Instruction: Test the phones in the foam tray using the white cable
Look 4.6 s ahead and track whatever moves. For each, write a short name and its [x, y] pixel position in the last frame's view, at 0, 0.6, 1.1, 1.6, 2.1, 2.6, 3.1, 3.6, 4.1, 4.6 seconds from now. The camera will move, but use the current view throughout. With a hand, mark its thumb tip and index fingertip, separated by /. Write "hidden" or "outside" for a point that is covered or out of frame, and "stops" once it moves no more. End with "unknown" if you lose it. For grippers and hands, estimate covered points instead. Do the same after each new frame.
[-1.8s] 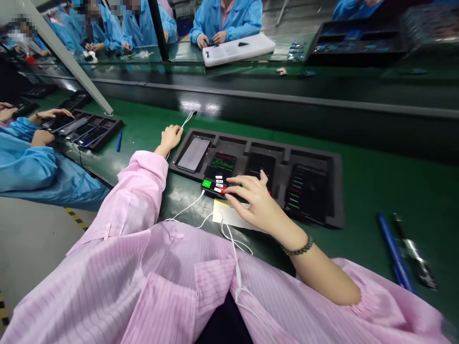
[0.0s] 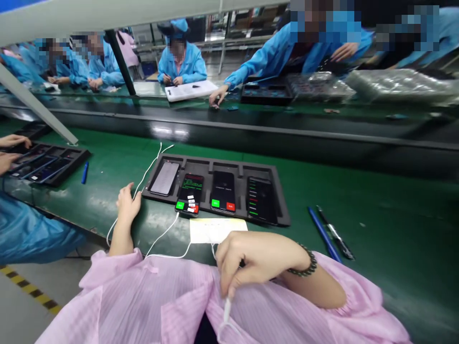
white split cable with tape tag: [133, 196] [104, 196] [127, 198] [123, 210] stops
white wired earphones: [224, 291] [261, 270] [245, 266] [229, 274] [219, 263] stops
left hand: [137, 192]/[134, 184] [107, 194]/[114, 193] [125, 196]/[119, 189] [175, 219]/[178, 204] [160, 203]/[171, 194] [164, 206]/[175, 201] [165, 205]/[175, 202] [166, 205]/[174, 203] [170, 208]/[172, 213] [186, 216]/[173, 223]
right hand: [232, 308]/[228, 308] [280, 301]/[274, 317] [262, 287]/[241, 283] [232, 285]/[212, 286] [200, 200]/[194, 198] [194, 202]/[189, 199] [196, 202]/[191, 200] [199, 200]/[191, 198] [196, 198]/[183, 190] [195, 198]/[180, 194]

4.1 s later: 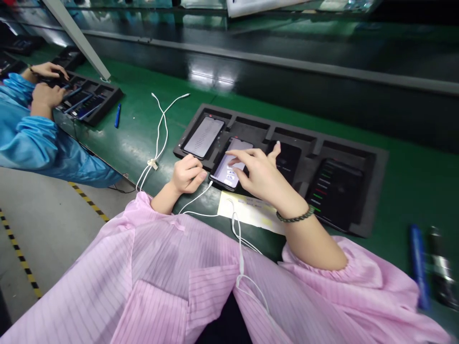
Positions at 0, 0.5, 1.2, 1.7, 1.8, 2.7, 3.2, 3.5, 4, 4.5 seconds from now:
left hand: [204, 174]/[202, 178] [219, 186]/[202, 189] [218, 185]/[203, 190] [219, 186]/[202, 191] [219, 186]/[202, 191] [219, 178]/[220, 169] stops
right hand: [236, 169]/[222, 156] [235, 169]/[217, 160] [228, 168]/[215, 163] [229, 165]/[228, 169] [229, 164]/[227, 169] [224, 167]/[225, 173] [226, 167]/[227, 170] [224, 169]/[224, 174] [228, 166]/[228, 170] [234, 165]/[239, 170]

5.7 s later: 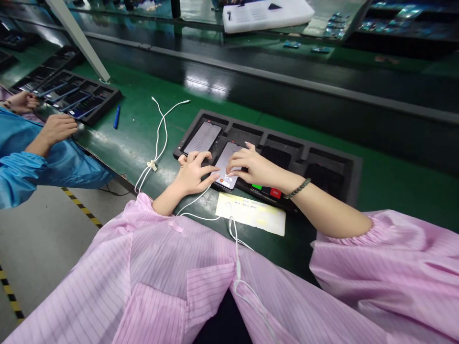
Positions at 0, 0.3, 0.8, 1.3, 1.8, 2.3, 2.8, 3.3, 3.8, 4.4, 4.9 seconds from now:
left hand: [219, 175]/[217, 171] [219, 176]/[217, 171] [212, 171]/[216, 169] [211, 169]/[214, 167] [218, 173]/[216, 170] stops

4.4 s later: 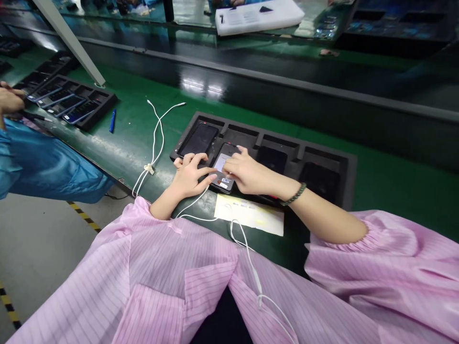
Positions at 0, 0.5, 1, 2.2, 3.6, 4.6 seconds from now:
left hand: [215, 175]/[214, 171] [215, 176]/[214, 172] [216, 176]/[214, 172] [223, 191]/[217, 199] [218, 191]/[223, 194] [218, 189]/[222, 193]
right hand: [228, 175]/[227, 181] [223, 177]/[222, 178] [224, 175]/[217, 180] [223, 178]/[221, 182] [230, 175]/[232, 181] [226, 176]/[225, 183]

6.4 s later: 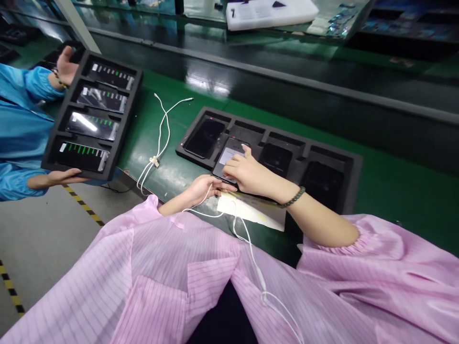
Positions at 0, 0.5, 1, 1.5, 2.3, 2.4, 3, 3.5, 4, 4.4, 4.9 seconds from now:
left hand: [221, 182]/[227, 185] [222, 179]/[223, 187] [225, 168]/[225, 162] [221, 170]/[222, 164] [228, 164]/[226, 155] [228, 164]/[227, 153] [222, 166]/[220, 149] [220, 172]/[217, 161] [213, 173]/[208, 171] [214, 172]/[205, 177] [214, 173]/[205, 177]
right hand: [228, 176]/[226, 181] [239, 196]/[238, 201] [224, 198]/[225, 196] [229, 194]/[227, 196] [232, 196]/[221, 192] [232, 196]/[221, 192] [248, 183]/[238, 170] [246, 174]/[238, 161] [248, 174]/[241, 162] [234, 175]/[222, 166] [244, 180]/[231, 170]

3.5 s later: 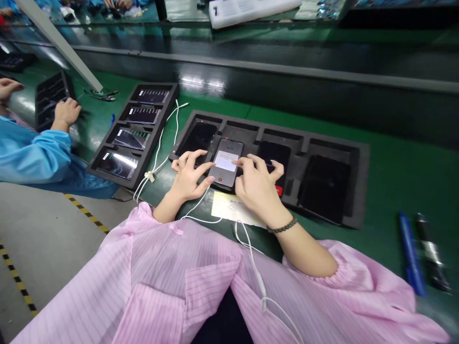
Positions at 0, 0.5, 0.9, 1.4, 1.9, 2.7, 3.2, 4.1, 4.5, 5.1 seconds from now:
left hand: [215, 177]/[212, 165] [208, 179]/[204, 176] [208, 179]/[201, 183] [209, 179]/[201, 183] [227, 190]/[226, 182] [200, 191]/[196, 193] [209, 184]/[208, 190] [211, 186]/[207, 191] stops
right hand: [242, 177]/[233, 164] [244, 176]/[235, 165] [230, 179]/[217, 170] [240, 184]/[226, 174] [251, 181]/[239, 176] [242, 194]/[237, 195] [236, 188]/[229, 174] [238, 183]/[228, 170] [238, 182]/[231, 170] [236, 185]/[226, 173]

